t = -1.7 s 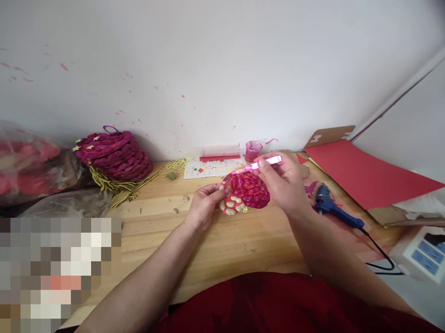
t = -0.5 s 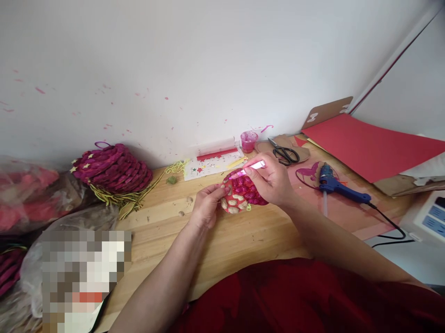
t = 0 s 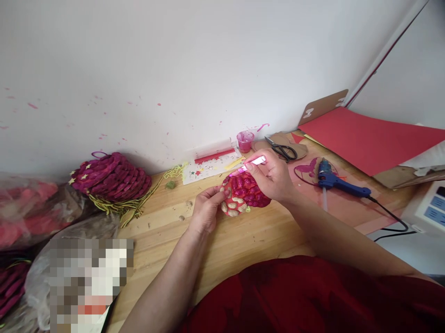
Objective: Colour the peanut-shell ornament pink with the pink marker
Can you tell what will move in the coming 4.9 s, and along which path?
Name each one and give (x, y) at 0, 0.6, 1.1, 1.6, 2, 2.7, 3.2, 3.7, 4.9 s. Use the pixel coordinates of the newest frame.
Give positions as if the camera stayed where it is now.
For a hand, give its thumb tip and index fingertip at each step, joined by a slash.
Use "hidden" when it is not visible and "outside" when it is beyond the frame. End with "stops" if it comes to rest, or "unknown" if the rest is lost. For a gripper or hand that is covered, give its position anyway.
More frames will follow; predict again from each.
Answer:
round magenta peanut-shell ornament: (243, 192) (243, 191) (240, 190) (239, 189) (242, 190) (239, 187) (238, 187) (236, 188) (234, 189)
pink and white marker: (248, 166) (248, 167) (247, 171) (247, 170) (248, 169) (243, 174) (243, 173) (238, 178) (238, 181)
right hand: (247, 164)/(247, 165) (248, 165)/(247, 166) (246, 168)/(245, 169) (246, 169)/(246, 169) (248, 166)/(247, 167) (242, 173)/(241, 173) (241, 173)/(240, 174) (238, 178)/(237, 178) (236, 184)/(232, 183)

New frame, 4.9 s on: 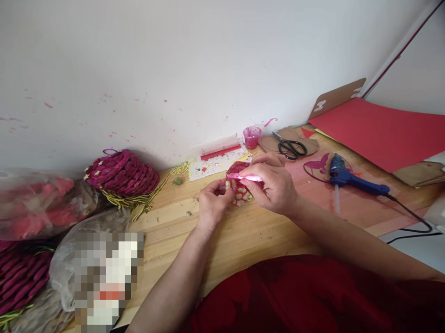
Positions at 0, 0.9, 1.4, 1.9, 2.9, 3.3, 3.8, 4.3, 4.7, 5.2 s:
right hand: (243, 180)/(239, 179) (244, 175)/(243, 175) (245, 172)/(244, 173) (247, 170)/(245, 170) (246, 171)/(245, 172) (247, 172)/(244, 172) (245, 175)/(242, 175) (244, 175)/(241, 176) (246, 170)/(245, 170) (248, 169)/(247, 168)

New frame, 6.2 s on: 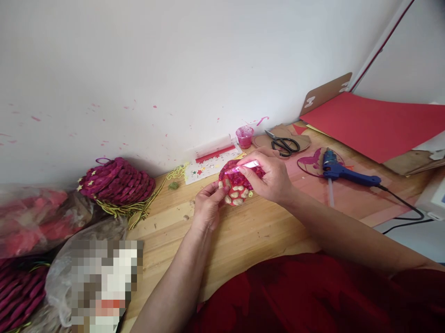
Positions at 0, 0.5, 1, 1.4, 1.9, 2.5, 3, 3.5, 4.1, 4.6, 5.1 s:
round magenta peanut-shell ornament: (238, 182) (235, 178) (235, 175) (235, 173) (235, 174) (238, 175) (240, 179) (239, 182) (240, 182) (238, 182) (233, 177)
pink and white marker: (241, 167) (241, 171) (241, 171) (243, 170) (243, 169) (246, 165) (247, 162) (245, 167) (243, 168) (248, 159) (250, 120)
left hand: (234, 186)/(227, 182) (232, 184)/(225, 180) (237, 191)/(227, 174) (234, 188)/(227, 178) (233, 185)/(225, 177) (232, 186)/(226, 180) (231, 186)/(227, 180) (231, 184)/(226, 181) (229, 184)/(225, 182) (227, 183)/(225, 181) (223, 180)/(221, 179)
right hand: (240, 168)/(239, 168) (240, 169)/(240, 169) (239, 170)/(239, 171) (241, 168)/(240, 169) (241, 166)/(241, 168) (245, 161)/(245, 163) (246, 160)/(246, 162) (244, 162)/(244, 164) (243, 162)/(242, 163) (248, 155)/(248, 157) (247, 117)/(251, 119)

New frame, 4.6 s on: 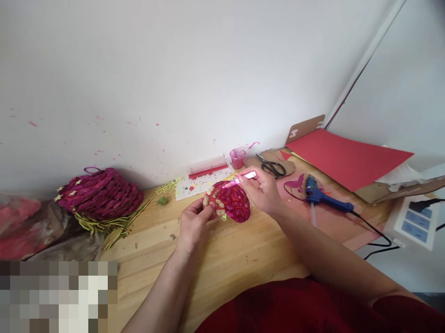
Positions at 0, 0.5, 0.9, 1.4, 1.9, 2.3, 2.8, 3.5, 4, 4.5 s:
round magenta peanut-shell ornament: (229, 201) (225, 196) (222, 195) (221, 196) (229, 199) (228, 199) (227, 198) (226, 197) (228, 197) (231, 206)
pink and white marker: (240, 179) (243, 144) (239, 148) (244, 143) (232, 182) (234, 181) (233, 185) (233, 186) (239, 183) (238, 186)
left hand: (219, 201)/(217, 200) (215, 199)/(213, 197) (212, 198)/(210, 197) (213, 198)/(211, 197) (219, 201)/(215, 198) (219, 201)/(217, 201) (219, 203)/(219, 201) (219, 204)/(218, 198) (219, 203)/(219, 198) (219, 211)/(216, 210)
right hand: (240, 177)/(240, 178) (240, 141)/(244, 143) (236, 153)/(240, 152) (240, 142)/(245, 144) (232, 178)/(232, 179) (234, 179)/(234, 179) (234, 183)/(234, 183) (235, 184)/(234, 184) (241, 181)/(240, 182) (237, 184)/(237, 186)

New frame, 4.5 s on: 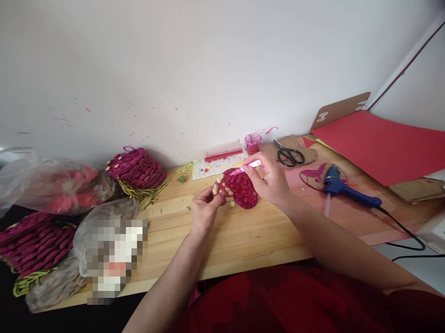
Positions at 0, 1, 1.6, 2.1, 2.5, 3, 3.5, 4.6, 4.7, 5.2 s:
pink and white marker: (245, 168) (243, 169) (242, 170) (243, 169) (243, 170) (242, 171) (241, 173) (236, 176) (241, 172) (237, 175)
right hand: (244, 166)/(245, 168) (243, 166)/(242, 168) (243, 167)/(242, 168) (243, 167)/(242, 169) (242, 168)/(242, 169) (242, 168)/(242, 170) (239, 172)/(238, 174) stops

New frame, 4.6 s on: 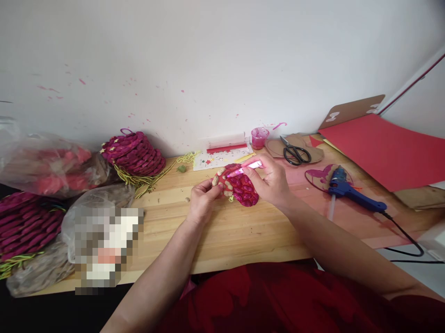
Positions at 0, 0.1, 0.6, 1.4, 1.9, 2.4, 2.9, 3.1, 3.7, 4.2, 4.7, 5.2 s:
round magenta peanut-shell ornament: (239, 184) (239, 184) (238, 184) (231, 176) (229, 175) (232, 179) (234, 184) stops
pink and white marker: (244, 169) (249, 166) (245, 169) (267, 121) (261, 128) (272, 120) (237, 170) (235, 172) (236, 178) (236, 174) (238, 171) (240, 170)
left hand: (228, 184)/(225, 182) (228, 185)/(225, 183) (228, 184)/(225, 183) (220, 177)/(218, 178) (219, 176)/(217, 177) (222, 179)/(220, 179) (226, 184)/(225, 184) stops
right hand: (246, 166)/(245, 168) (247, 165)/(246, 166) (246, 166)/(245, 168) (267, 118)/(268, 120) (257, 133)/(263, 131) (267, 117)/(270, 120) (236, 169)/(236, 169) (235, 172)/(233, 172) (235, 176)/(233, 178) (237, 173)/(235, 174) (238, 170)/(237, 172) (239, 169)/(239, 170)

